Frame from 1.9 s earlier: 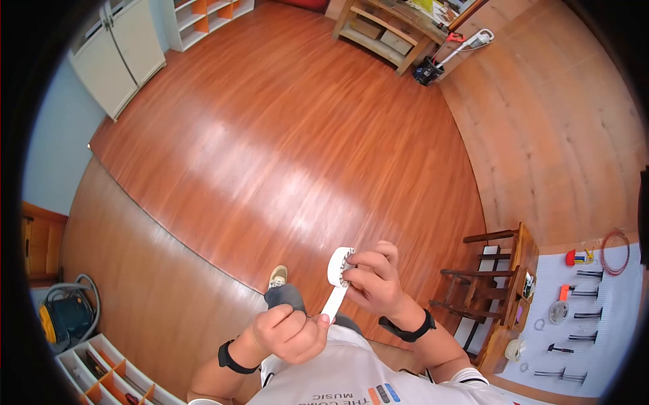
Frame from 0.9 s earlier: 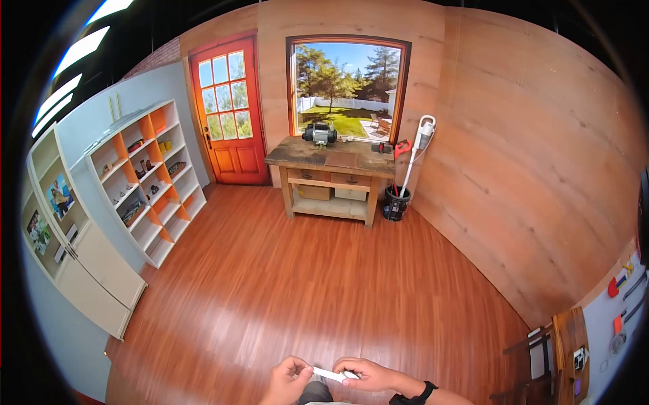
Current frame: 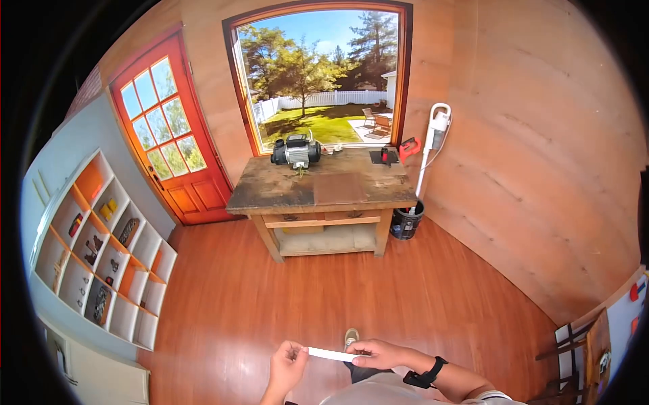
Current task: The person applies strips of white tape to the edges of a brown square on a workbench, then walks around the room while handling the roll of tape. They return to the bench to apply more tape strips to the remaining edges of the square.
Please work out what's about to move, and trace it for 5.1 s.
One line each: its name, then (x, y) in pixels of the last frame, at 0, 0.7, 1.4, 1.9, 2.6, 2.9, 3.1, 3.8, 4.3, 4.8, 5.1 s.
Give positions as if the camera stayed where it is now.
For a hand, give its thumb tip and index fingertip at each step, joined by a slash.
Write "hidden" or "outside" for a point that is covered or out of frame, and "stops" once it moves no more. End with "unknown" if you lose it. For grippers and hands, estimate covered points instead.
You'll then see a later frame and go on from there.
roll of white tape: (360, 356) (316, 217) (310, 175) hidden hidden hidden hidden hidden hidden (312, 182) (311, 187)
strip of white tape: (330, 354) (305, 200) (311, 174) (315, 176) stops
left hand: (306, 349)/(303, 351) (297, 186)/(294, 188) (314, 172)/(312, 174) (316, 172)/(313, 174) (317, 172)/(315, 174) (316, 174)/(314, 176) (312, 174)/(312, 173) (306, 176)/(312, 173) (307, 176)/(313, 174) (311, 179)/(312, 175) (312, 181)/(313, 175)
right hand: (352, 360)/(350, 359) (313, 208)/(310, 216) (308, 174)/(312, 171) (314, 178)/(316, 174) (315, 182)/(318, 178) (312, 185)/(317, 181) (313, 185)/(317, 180) (313, 186)/(316, 182) (310, 183)/(315, 182) (308, 180)/(314, 183) (307, 185)/(312, 190)

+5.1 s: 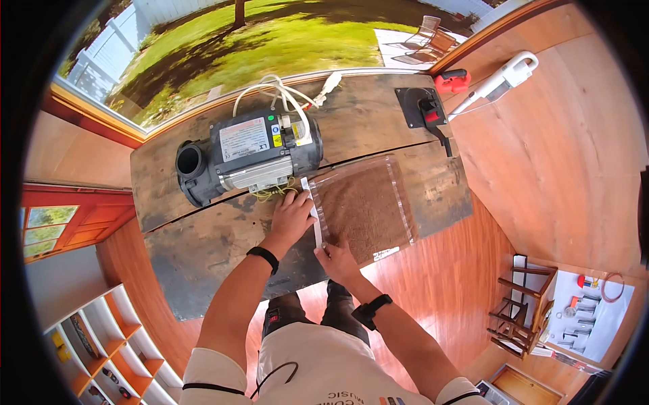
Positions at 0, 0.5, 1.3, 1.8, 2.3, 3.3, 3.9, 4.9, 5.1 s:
roll of white tape: (324, 250) (334, 265) (340, 278) (342, 286) stops
strip of white tape: (314, 215) (317, 221) (321, 230) stops
left hand: (312, 220)/(311, 205) (316, 227)/(311, 204) (321, 239)/(312, 203) (323, 239)/(313, 200) (316, 247)/(321, 214) (309, 209)/(310, 191) (304, 200)/(309, 180) (299, 217)/(309, 195) (308, 240)/(315, 222)
right hand: (317, 251)/(325, 251) (329, 263)/(331, 272) (334, 280)/(336, 283) (339, 281)/(340, 291) (341, 281)/(339, 288) (342, 283)/(339, 289) (339, 284)/(337, 287) stops

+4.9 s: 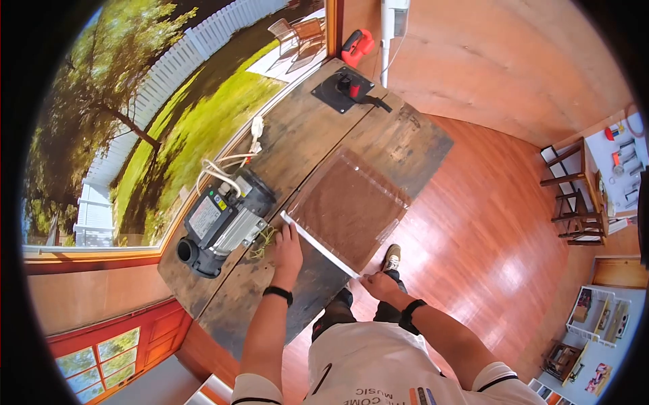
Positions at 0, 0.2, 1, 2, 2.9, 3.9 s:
roll of white tape: (365, 279) (365, 280) (370, 279) (385, 278) (379, 292) (415, 294)
left hand: (292, 244)/(289, 223) (309, 258)/(307, 241) (357, 277)/(349, 268) (356, 276)/(348, 271) (354, 273)/(361, 262) (353, 271)/(357, 260)
right hand: (360, 280)/(364, 282) (361, 281)/(362, 279) (365, 279)/(370, 286) (381, 285)/(383, 283) (378, 295)/(380, 293) (409, 293)/(409, 295)

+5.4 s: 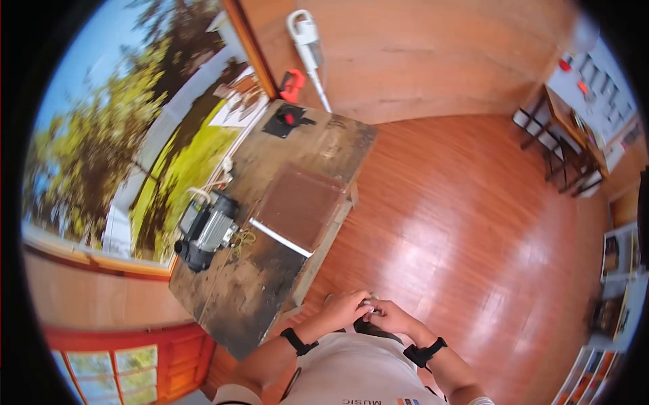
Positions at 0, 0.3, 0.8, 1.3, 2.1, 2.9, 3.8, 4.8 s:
roll of white tape: (369, 308) (384, 298) (412, 244) (423, 171) (386, 124) (366, 109) (361, 146) (389, 136)
strip of white tape: hidden hidden hidden hidden (383, 129) hidden hidden (373, 139)
left hand: (370, 306)/(368, 299) (383, 296)/(378, 291) (408, 241)/(405, 238) (407, 174)/(401, 170) (379, 129)/(375, 134) (334, 127)/(325, 134) (357, 162)/(358, 164) (360, 140)/(359, 142)
right hand: (368, 318)/(360, 313) (384, 306)/(377, 305) (411, 257)/(408, 255) (426, 183)/(418, 175) (388, 124)/(387, 124) (342, 111)/(342, 110) (364, 145)/(357, 145) (388, 136)/(394, 142)

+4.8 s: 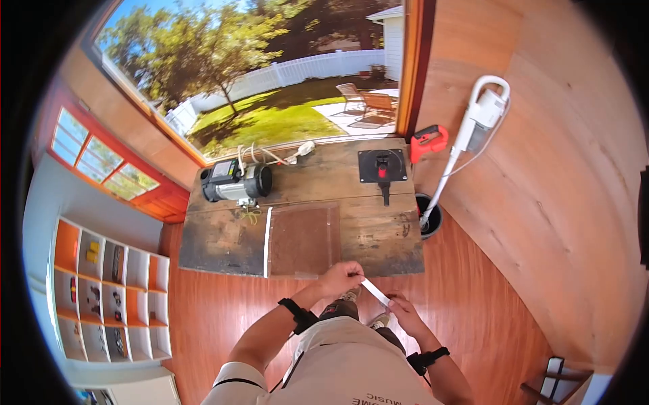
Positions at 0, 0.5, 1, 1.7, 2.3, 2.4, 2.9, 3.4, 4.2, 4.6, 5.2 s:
roll of white tape: (390, 304) (344, 237) hidden hidden hidden hidden (340, 234) (343, 243) (342, 272) stops
strip of white tape: (374, 291) (339, 219) (338, 206) (337, 207) (337, 208) (337, 208) (337, 216) (339, 221) (339, 232) stops
left hand: (363, 279)/(361, 280) (338, 203)/(338, 204) (339, 198)/(338, 198) (338, 199)/(337, 197) (326, 206)/(338, 200) (325, 207)/(338, 201) (328, 209)/(338, 203) (334, 217)/(338, 204) (333, 217)/(339, 204) (334, 217)/(339, 204) (327, 248)/(339, 240)
right hand: (388, 303)/(386, 312) (341, 234)/(349, 226) (333, 227)/(339, 210) (332, 227)/(339, 211) (332, 226)/(338, 211) (332, 226)/(339, 211) (338, 227)/(346, 231) (340, 238)/(343, 247) (342, 266)/(337, 285) (342, 267)/(344, 285) (342, 267)/(348, 281)

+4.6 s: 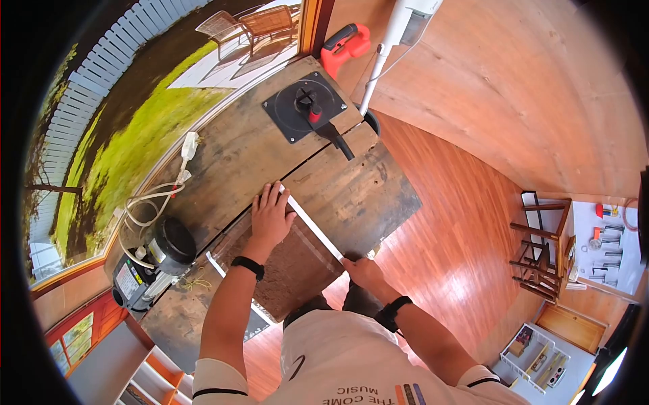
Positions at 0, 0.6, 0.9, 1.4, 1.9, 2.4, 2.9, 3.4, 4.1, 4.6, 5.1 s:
roll of white tape: (348, 263) (347, 262) (347, 261) (360, 278) (359, 275) (356, 273) (344, 270) (358, 272) (351, 268) (374, 280) (357, 279)
strip of white tape: (312, 226) (309, 221) (308, 221) (317, 231) (323, 236) (329, 240) (326, 239) (341, 242) (331, 240) (342, 243) (336, 241)
left hand: (292, 212)/(287, 191) (319, 257)/(323, 238) (320, 267)/(329, 244) (323, 268)/(333, 248) (345, 266)/(337, 245) (352, 269)/(340, 263) (351, 266)/(341, 262) (362, 271)/(363, 262) (359, 269)/(359, 268) (356, 273)/(371, 264) (341, 255)/(347, 241)
right hand: (344, 259)/(354, 271) (342, 258)/(354, 263) (343, 260)/(351, 267) (358, 274)/(359, 285) (358, 273)/(356, 281) (357, 273)/(353, 277) (344, 268)/(339, 275) (360, 274)/(351, 273) (353, 266)/(347, 271) (375, 280)/(366, 279) (354, 271)/(348, 275)

